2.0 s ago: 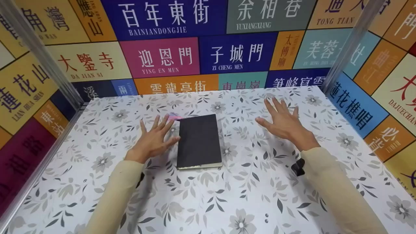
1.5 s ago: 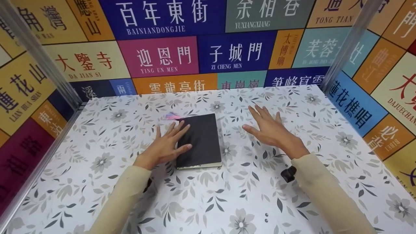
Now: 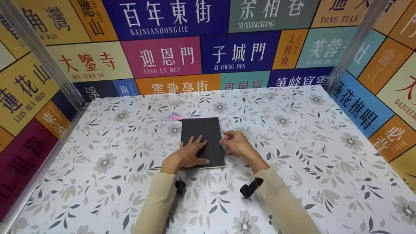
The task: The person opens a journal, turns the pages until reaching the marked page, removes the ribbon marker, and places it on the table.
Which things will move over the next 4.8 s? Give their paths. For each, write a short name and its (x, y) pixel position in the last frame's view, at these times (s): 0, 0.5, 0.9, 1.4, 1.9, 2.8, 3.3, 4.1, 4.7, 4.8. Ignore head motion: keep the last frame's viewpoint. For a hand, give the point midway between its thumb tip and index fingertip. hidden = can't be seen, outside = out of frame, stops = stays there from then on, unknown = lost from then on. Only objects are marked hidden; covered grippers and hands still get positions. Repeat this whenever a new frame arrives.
black-covered journal: (202, 142) (202, 142) (202, 142) (203, 142) (202, 141) (201, 141) (200, 141) (189, 140) (182, 142) (182, 143)
right hand: (226, 134) (225, 138) (224, 136) (223, 136) (224, 132) (218, 127) (210, 138) (210, 155) (210, 155) unknown

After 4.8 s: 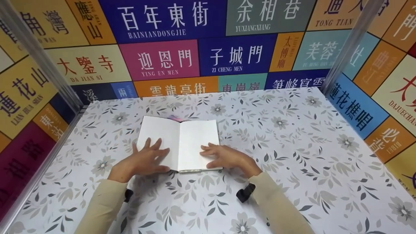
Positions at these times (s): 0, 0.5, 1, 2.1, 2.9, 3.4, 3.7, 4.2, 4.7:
left hand: (173, 155) (190, 150) (194, 145) (194, 144) (193, 144) (193, 145) (193, 146) (186, 148) (165, 151)

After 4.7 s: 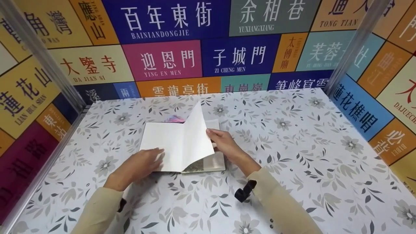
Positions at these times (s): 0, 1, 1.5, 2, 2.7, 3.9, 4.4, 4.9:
cream bookmark with black tassel: (196, 156) (196, 156) (196, 156) (196, 156) (196, 156) (195, 151) (202, 135) (217, 116)
left hand: (167, 152) (157, 125) (171, 144) (177, 146) (180, 147) unknown
right hand: (208, 127) (188, 154) unknown

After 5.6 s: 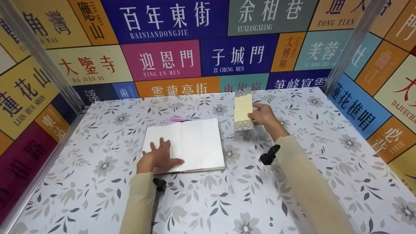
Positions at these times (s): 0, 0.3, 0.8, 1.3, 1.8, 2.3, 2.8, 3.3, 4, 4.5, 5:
cream bookmark with black tassel: (243, 109) (246, 125) (247, 135) stops
right hand: (254, 106) (257, 122) (258, 134) (260, 141) (252, 135) (234, 139) (214, 149) (210, 158) (213, 160) (216, 158) (219, 146)

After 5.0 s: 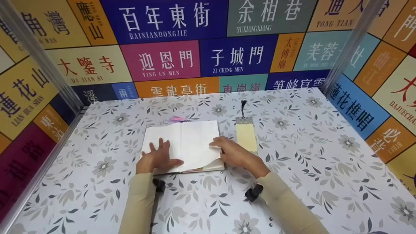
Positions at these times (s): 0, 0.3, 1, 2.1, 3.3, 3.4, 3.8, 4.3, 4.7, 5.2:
right hand: (219, 146) (221, 131) (218, 138) (193, 143) (186, 157) (187, 156) (189, 155) (189, 156) (198, 142) (202, 150)

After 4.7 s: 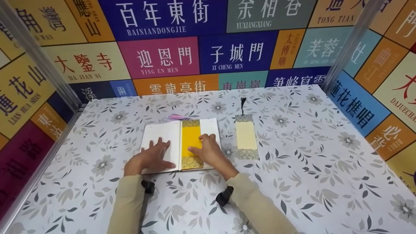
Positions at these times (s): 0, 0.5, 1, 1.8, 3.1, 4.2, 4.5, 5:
yellow bookmark with blue tassel: (192, 143) (193, 146) (192, 145) (200, 115) (263, 112) (268, 133) stops
right hand: (198, 140) (202, 148) (202, 148) (213, 111) (276, 114) (281, 136) (280, 143) (267, 130)

